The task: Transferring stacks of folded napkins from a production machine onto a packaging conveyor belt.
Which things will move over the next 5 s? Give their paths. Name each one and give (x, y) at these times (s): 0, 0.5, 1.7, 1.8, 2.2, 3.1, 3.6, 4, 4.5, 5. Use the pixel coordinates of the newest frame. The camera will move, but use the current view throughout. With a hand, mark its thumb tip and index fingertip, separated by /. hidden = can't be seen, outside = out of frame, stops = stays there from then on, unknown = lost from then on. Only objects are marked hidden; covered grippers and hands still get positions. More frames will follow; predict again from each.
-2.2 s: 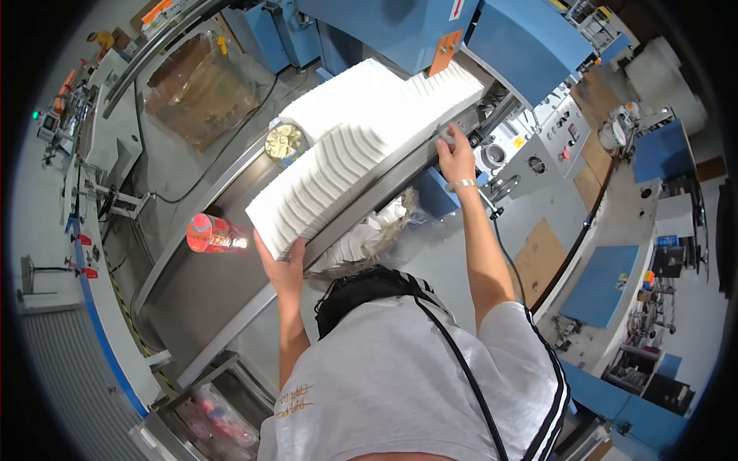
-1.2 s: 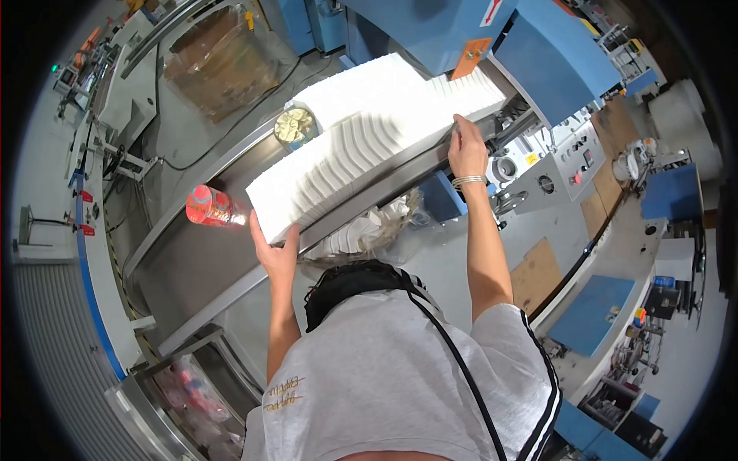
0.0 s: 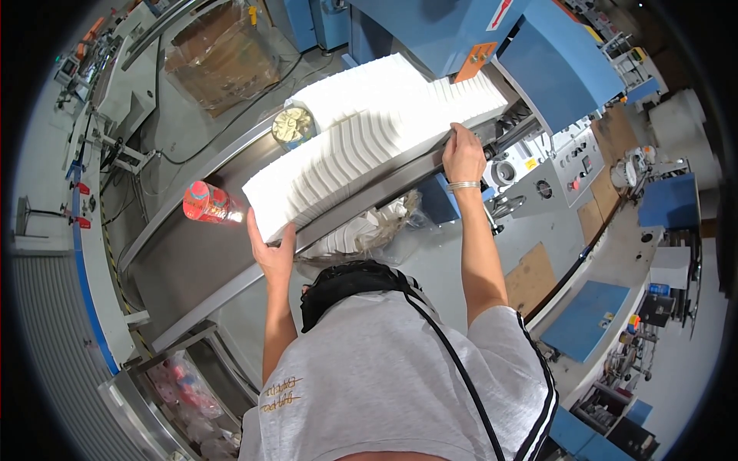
long row of folded white napkins: (346, 159) (339, 161) (219, 253) (204, 263) (223, 235) (232, 227) (242, 221) (229, 227) (197, 259) (196, 266)
red canister: (211, 204) (211, 204) (211, 204) (211, 204) (211, 204) (217, 154) (379, 149) (405, 135) stops
left hand: (290, 225)/(251, 207) (288, 225)/(248, 206) (173, 288)/(180, 278) (166, 299)/(171, 289) (186, 276)/(185, 266) (184, 277)/(184, 271) (179, 281)/(184, 276) (182, 277)/(184, 272) (154, 291)/(162, 278) (155, 290)/(162, 282)
right hand: (454, 137)/(454, 126) (434, 123)/(447, 125) (261, 240)/(288, 210) (236, 252)/(274, 208) (262, 204)/(291, 174) (214, 183)/(218, 118) (373, 134)/(394, 118) (277, 151)/(302, 147) (238, 207)/(255, 206) (237, 211)/(247, 201)

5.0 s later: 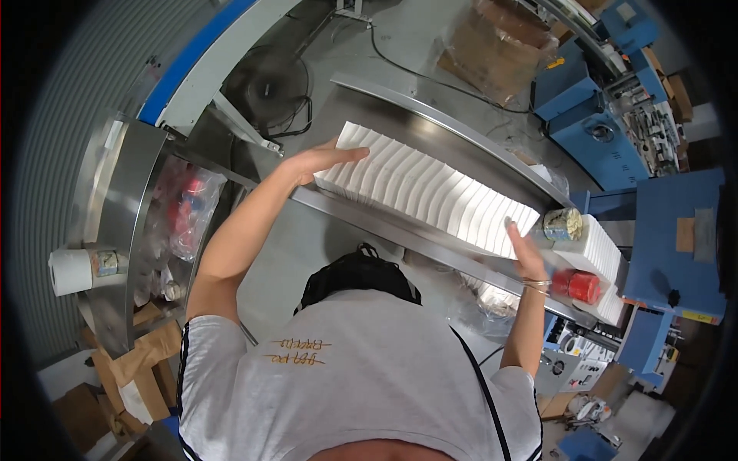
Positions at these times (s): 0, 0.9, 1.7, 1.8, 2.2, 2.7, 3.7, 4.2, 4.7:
long row of folded white napkins: (424, 192) (178, 138) (120, 206) (119, 201) (122, 185) (118, 198) (113, 194) stops
small white napkin stack: hidden hidden hidden hidden hidden hidden hidden (90, 113) (145, 87)
left hand: (365, 153)/(349, 142) (140, 171)/(140, 155) (117, 231)/(139, 241) (120, 220)/(146, 226) (144, 138)/(158, 138) (149, 132)/(167, 134) (144, 147)/(132, 141) (145, 150)/(138, 141) (139, 157)/(131, 149)
right hand: (512, 223)/(504, 213) (231, 96)/(244, 71) (105, 166)/(110, 162) (99, 175)/(102, 169) (101, 226)/(101, 226) (99, 217)/(90, 225) (151, 135)/(137, 138) (154, 131)/(145, 134) (176, 80)/(182, 74)

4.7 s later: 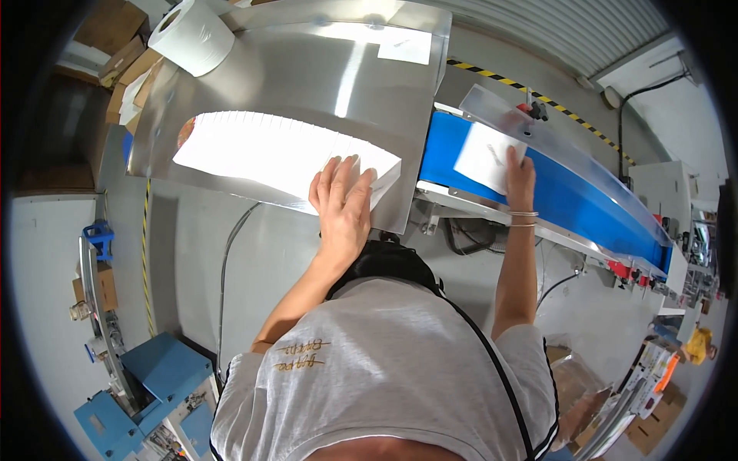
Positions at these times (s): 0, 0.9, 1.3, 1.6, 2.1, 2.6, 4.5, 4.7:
long row of folded white napkins: (286, 156) (279, 153) (278, 152) (276, 154) (272, 152) (271, 152) (255, 145) (253, 146)
small white napkin stack: (489, 157) (634, 241) (634, 241) (634, 241) (634, 241) hidden hidden hidden
small white napkin stack: hidden (510, 165) (636, 251) (636, 251) (636, 251) (636, 251) hidden hidden
small white napkin stack: hidden hidden (382, 179) (483, 158) (564, 194) (564, 194) hidden hidden
small white napkin stack: hidden hidden hidden hidden (373, 180) (524, 177) (653, 246) (653, 246)
small white napkin stack: hidden hidden hidden hidden hidden hidden (303, 155) (378, 156)
left hand: (361, 192)/(370, 174) (352, 189)/(360, 170) (354, 192)/(361, 172) (342, 184)/(347, 165) (347, 192)/(352, 171) (334, 181)/(341, 166) (318, 177)/(322, 155) (309, 171)/(310, 150)
right hand: (502, 156)/(512, 157) (515, 157)/(531, 157) (390, 181)/(389, 159) (501, 151)/(507, 155) (386, 180)/(382, 154) (486, 156)/(507, 138) (367, 173)/(363, 145) (420, 143)/(422, 141)

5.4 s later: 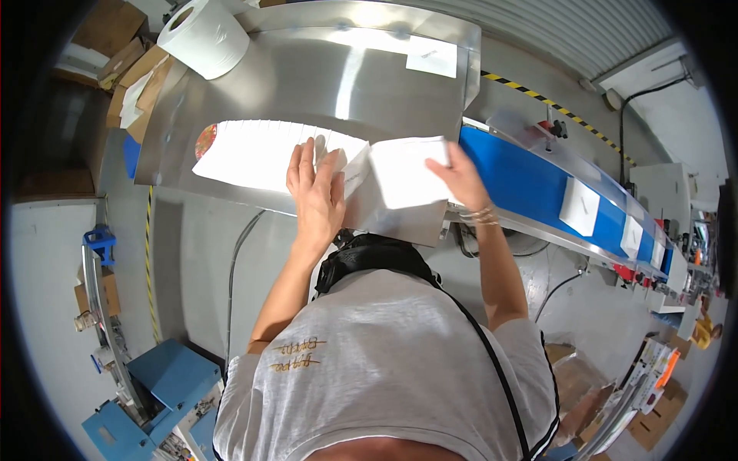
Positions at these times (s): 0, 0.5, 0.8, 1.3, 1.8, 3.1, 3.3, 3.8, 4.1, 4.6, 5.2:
long row of folded white napkins: (277, 156) (273, 155) (272, 154) (267, 154) (270, 153) (266, 152) (260, 149) (260, 149) (253, 151) stops
small white napkin stack: (409, 172) (617, 222) (617, 222) (617, 222) (617, 222) hidden hidden hidden hidden hidden hidden
small white napkin stack: hidden (369, 172) (384, 170) (647, 248) (647, 248) (647, 248) (647, 248) hidden hidden hidden hidden
small white napkin stack: hidden hidden hidden (355, 166) (432, 164) (601, 218) (601, 218) (601, 218) (601, 218) hidden hidden
small white napkin stack: hidden hidden hidden hidden hidden (337, 156) (342, 161) (497, 163) (534, 181) stops
small white napkin stack: hidden hidden hidden hidden hidden hidden hidden hidden (329, 158) (457, 156) (633, 247)
left hand: (337, 180)/(336, 155) (340, 181)/(349, 167) (330, 179)/(329, 155) (328, 179)/(338, 162) (319, 171)/(319, 147) (311, 171)/(318, 155) (319, 171)/(319, 149) (296, 166)/(298, 147) (300, 173)/(311, 157) (285, 166)/(285, 147) (290, 170)/(289, 146)
right hand: (428, 161)/(432, 158) (431, 172)/(436, 139) (403, 171)/(405, 155) (443, 171)/(451, 139) (452, 152)/(457, 155) (434, 155)/(446, 129) (349, 168)/(343, 143) (507, 157)/(527, 153) (373, 169)/(371, 133) (476, 151)/(485, 151) (334, 169)/(331, 142)

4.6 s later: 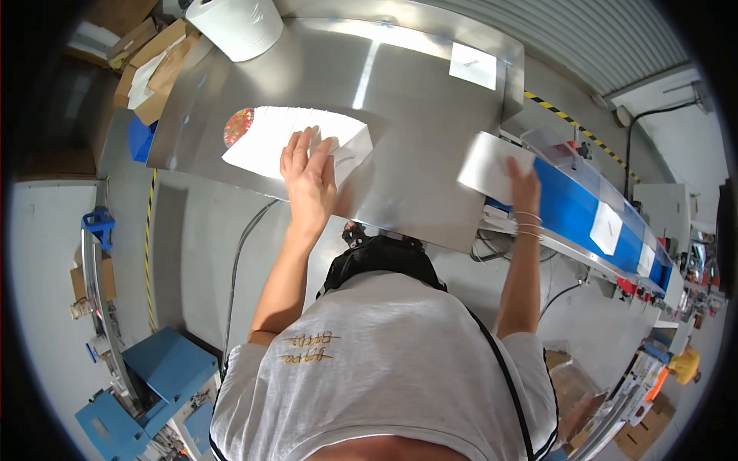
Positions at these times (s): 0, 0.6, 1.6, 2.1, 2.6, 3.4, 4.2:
long row of folded white napkins: (295, 141) (291, 140) (284, 140) (285, 139) (279, 138) (274, 137) (271, 135)
small white napkin stack: (494, 167) (649, 266) (649, 266) (649, 266) hidden hidden hidden
small white napkin stack: hidden (376, 156) (613, 242) (613, 242) (613, 242) hidden hidden
small white napkin stack: hidden hidden (352, 163) (521, 178) (613, 236) stops
small white napkin stack: hidden hidden hidden hidden (335, 154) (560, 198) (560, 198)
small white napkin stack: hidden hidden hidden hidden hidden (297, 144) (630, 249)
left hand: (326, 162)/(330, 142) (333, 167)/(335, 142) (324, 168)/(325, 152) (306, 158)/(312, 139) (315, 162)/(311, 136) (300, 158)/(309, 146) (288, 155)/(295, 140)
right hand: (506, 162)/(512, 162) (374, 169)/(371, 141) (365, 170)/(368, 146) (530, 164)/(551, 164) (357, 161)/(358, 137) (354, 163)/(351, 129) (466, 147)/(483, 126)

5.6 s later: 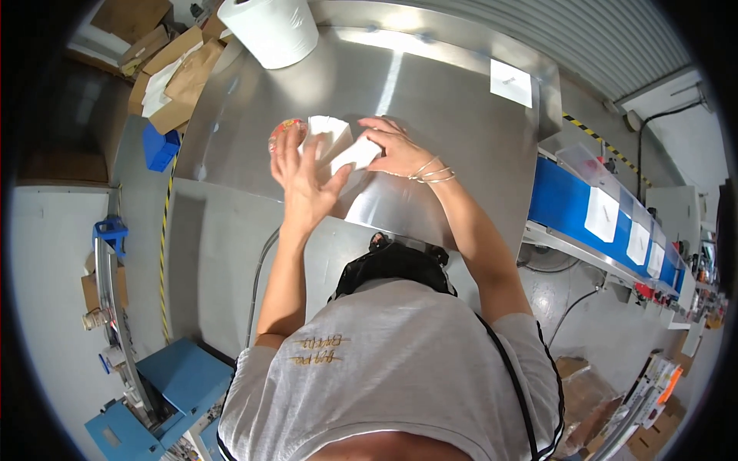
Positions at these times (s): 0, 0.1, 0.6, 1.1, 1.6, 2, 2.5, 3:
long row of folded white napkins: (324, 137) (322, 143) (448, 178) (478, 188) (469, 179) (475, 177) (463, 189) (528, 215)
small white napkin stack: (355, 156) (363, 160) (555, 189) (656, 235) stops
small white napkin stack: hidden hidden hidden hidden (510, 202) (508, 208) (579, 199) (625, 228)
left hand: (341, 170)/(319, 139) (333, 166)/(303, 133) (427, 186)/(426, 161) (459, 206)/(473, 188) (457, 211)/(474, 198) (467, 207)/(469, 192) (445, 191)/(444, 173) (512, 211)/(518, 199)
right hand: (366, 163)/(361, 140) (376, 168)/(375, 148) (555, 185)/(561, 180) (512, 204)/(519, 178) (484, 207)/(486, 182) (489, 209)/(492, 189) (579, 190)/(583, 193) (535, 232)/(551, 189)

